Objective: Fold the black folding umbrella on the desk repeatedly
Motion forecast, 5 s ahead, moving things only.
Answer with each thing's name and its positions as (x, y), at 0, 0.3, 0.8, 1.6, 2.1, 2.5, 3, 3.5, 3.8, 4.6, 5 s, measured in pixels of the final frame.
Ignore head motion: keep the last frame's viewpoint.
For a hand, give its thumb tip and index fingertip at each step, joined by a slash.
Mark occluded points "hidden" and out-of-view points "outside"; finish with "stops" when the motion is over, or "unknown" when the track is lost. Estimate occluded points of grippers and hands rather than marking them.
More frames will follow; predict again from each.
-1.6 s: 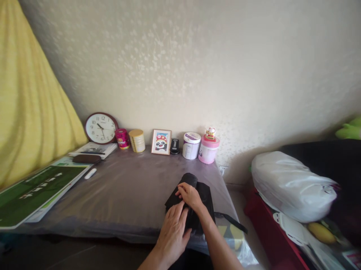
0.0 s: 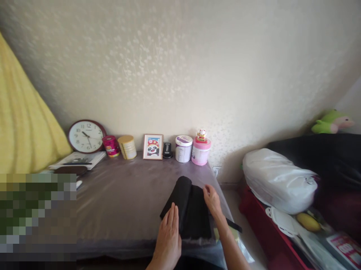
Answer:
black folding umbrella: (187, 208) (187, 208) (186, 207) (183, 206) (182, 207) (184, 206) (183, 207) (184, 206) (184, 207) (181, 205) (180, 203)
left hand: (172, 235)/(177, 206) (172, 234)/(177, 208) (171, 234)/(175, 208) (173, 232)/(172, 208) (172, 228)/(170, 219) (175, 228)/(178, 208) (173, 231)/(174, 208) (173, 230)/(173, 206) (174, 231)/(173, 206) (171, 237)/(174, 210) (172, 238)/(174, 210)
right hand: (204, 188)/(203, 185) (204, 196)/(203, 196) (197, 192)/(195, 191) (175, 190)/(176, 185) (173, 194)/(170, 192) (172, 197)/(168, 196) (174, 187)/(171, 190) (203, 190)/(202, 188) (199, 195)/(198, 193) (177, 191)/(178, 184) (175, 191)/(177, 184)

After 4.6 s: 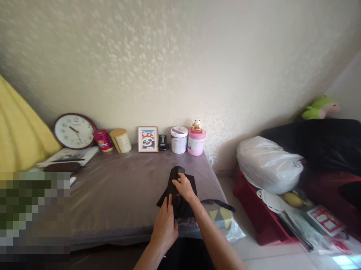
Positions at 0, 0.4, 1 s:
left hand: (170, 222)/(172, 198) (172, 223)/(173, 198) (172, 222)/(165, 192)

